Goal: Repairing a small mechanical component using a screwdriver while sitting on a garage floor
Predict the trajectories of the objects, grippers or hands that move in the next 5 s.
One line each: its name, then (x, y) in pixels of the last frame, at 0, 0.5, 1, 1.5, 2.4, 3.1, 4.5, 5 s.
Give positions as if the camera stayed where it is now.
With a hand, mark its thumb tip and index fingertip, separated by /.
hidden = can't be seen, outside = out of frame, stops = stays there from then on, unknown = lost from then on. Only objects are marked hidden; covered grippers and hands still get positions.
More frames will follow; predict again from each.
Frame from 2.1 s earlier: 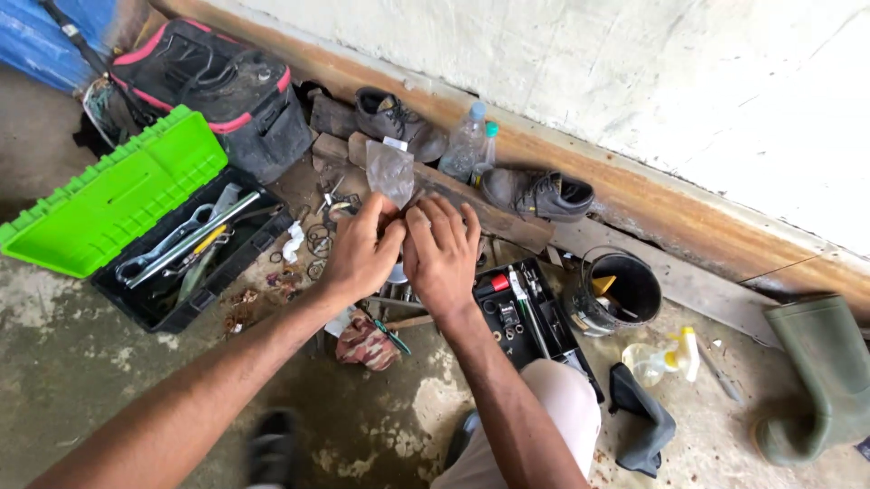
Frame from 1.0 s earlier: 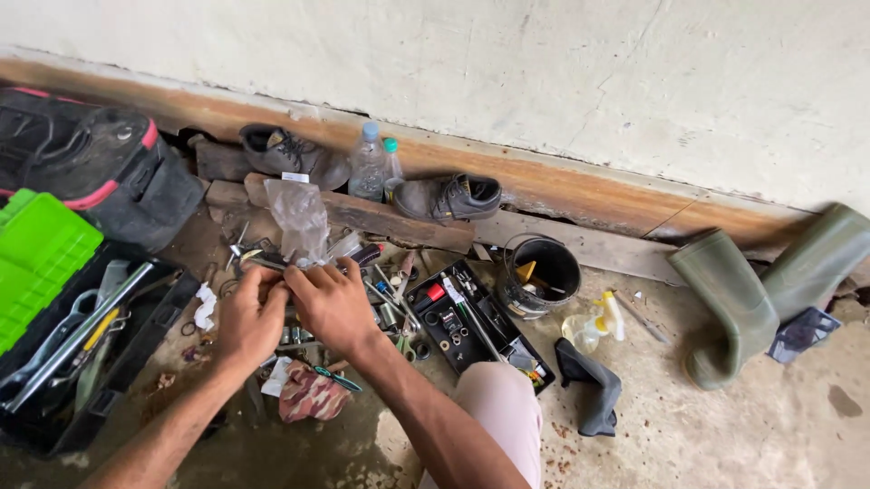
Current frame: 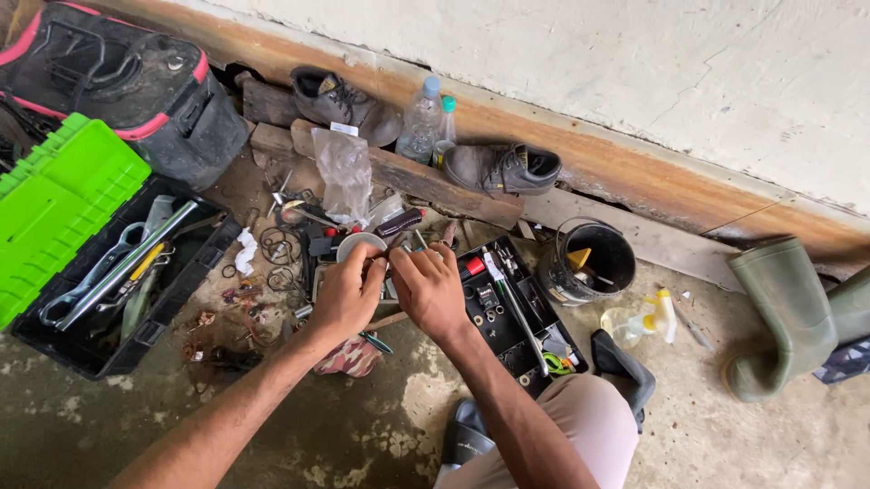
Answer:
thin dark flat metal tool: hidden hidden (381, 267) (383, 255) (369, 258) (372, 256) (358, 266) (361, 260)
left hand: (382, 265)/(385, 262) (378, 268)/(384, 273) (382, 272)/(381, 267) (368, 272)/(372, 278) (357, 275)/(364, 283) (362, 277)/(369, 281) (355, 287)/(351, 286) (362, 279)/(356, 274)
right hand: (398, 263)/(393, 258) (393, 270)/(394, 266) (390, 273)/(392, 268) (381, 269)/(383, 268) (371, 273)/(370, 271) (373, 274)/(373, 272) (361, 278)/(359, 277) (365, 269)/(363, 266)

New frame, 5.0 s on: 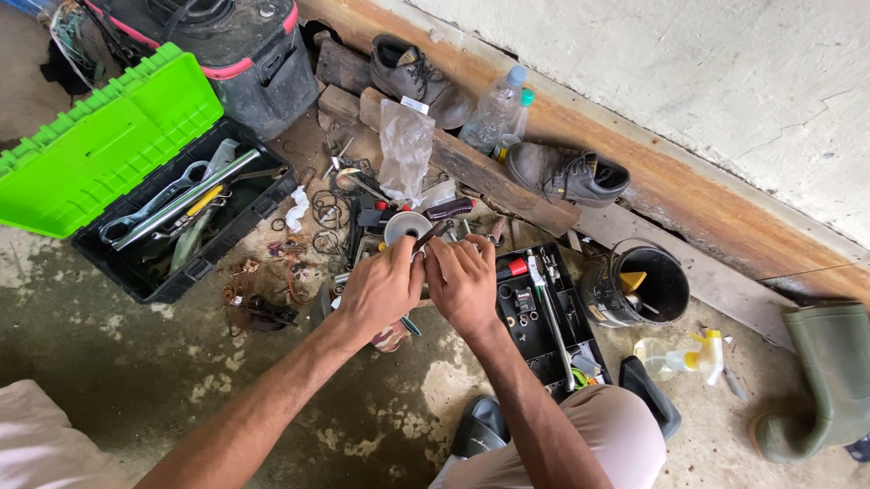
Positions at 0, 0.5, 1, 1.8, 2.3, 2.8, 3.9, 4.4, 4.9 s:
thin dark flat metal tool: (426, 238) (422, 242) (429, 239) (420, 231) (385, 222) (392, 228) (405, 224) stops
small silver metal rod component: hidden hidden hidden (465, 254) hidden hidden (446, 244) stops
left hand: (423, 257)/(417, 251) (418, 262)/(409, 256) (419, 259)/(417, 256) (407, 241)/(409, 242) (388, 238)/(379, 234) (390, 240)/(386, 236) (394, 247)/(396, 245) (388, 246)/(397, 238) (388, 244)/(395, 235)
right hand: (430, 248)/(429, 244) (426, 251)/(426, 250) (430, 253)/(427, 251) (438, 227)/(435, 227) (405, 216)/(404, 215) (412, 229)/(407, 228) (419, 221)/(416, 220) stops

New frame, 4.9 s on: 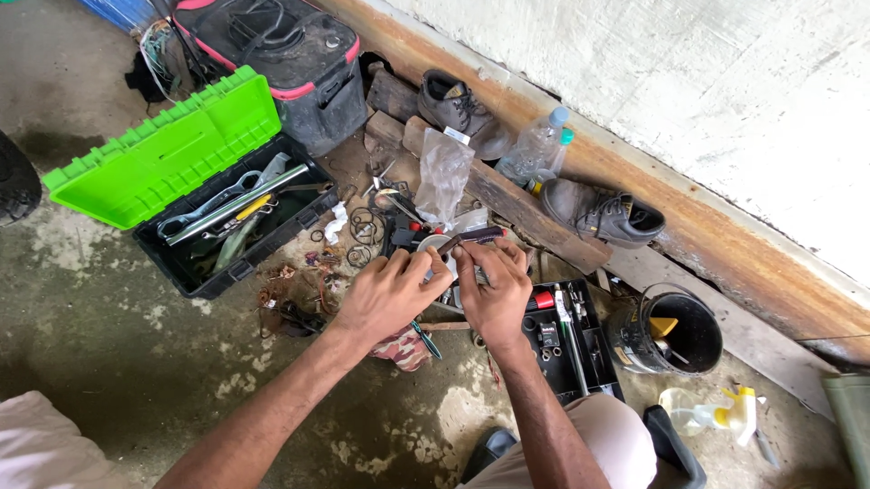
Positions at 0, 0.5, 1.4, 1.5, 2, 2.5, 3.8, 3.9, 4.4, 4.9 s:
left hand: (429, 264)/(436, 257) (425, 265)/(430, 259) (431, 261)/(431, 258) (436, 258)/(430, 254) (439, 256)/(431, 250) (437, 252)/(428, 256) (432, 258)/(420, 260) (429, 258)/(421, 262) (426, 261)/(420, 263) (429, 263)/(424, 250)

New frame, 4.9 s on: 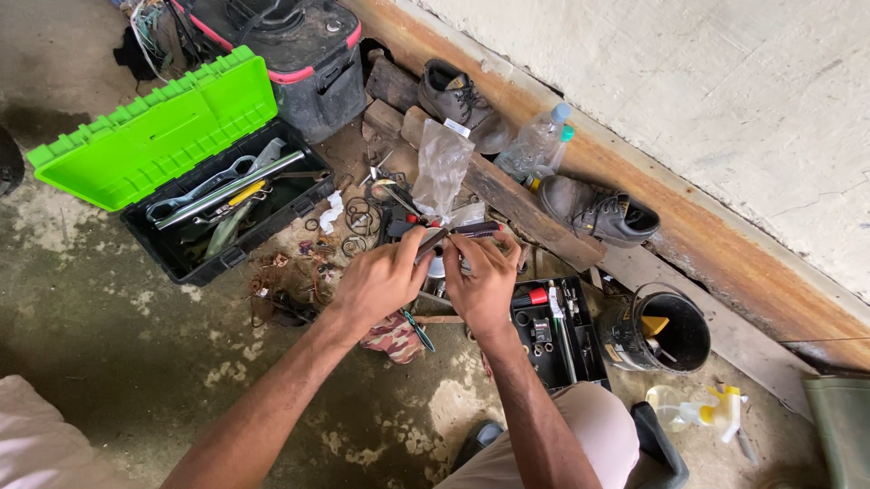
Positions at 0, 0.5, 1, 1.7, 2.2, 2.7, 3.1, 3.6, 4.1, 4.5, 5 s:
left hand: (429, 256)/(423, 243) (416, 253)/(414, 255) (423, 254)/(414, 245) (428, 254)/(418, 255) (421, 252)/(419, 252) (422, 257)/(415, 250) (419, 254)/(418, 259) (433, 260)/(430, 259) (422, 253)/(417, 246) (418, 252)/(413, 245) (410, 258)/(413, 250)

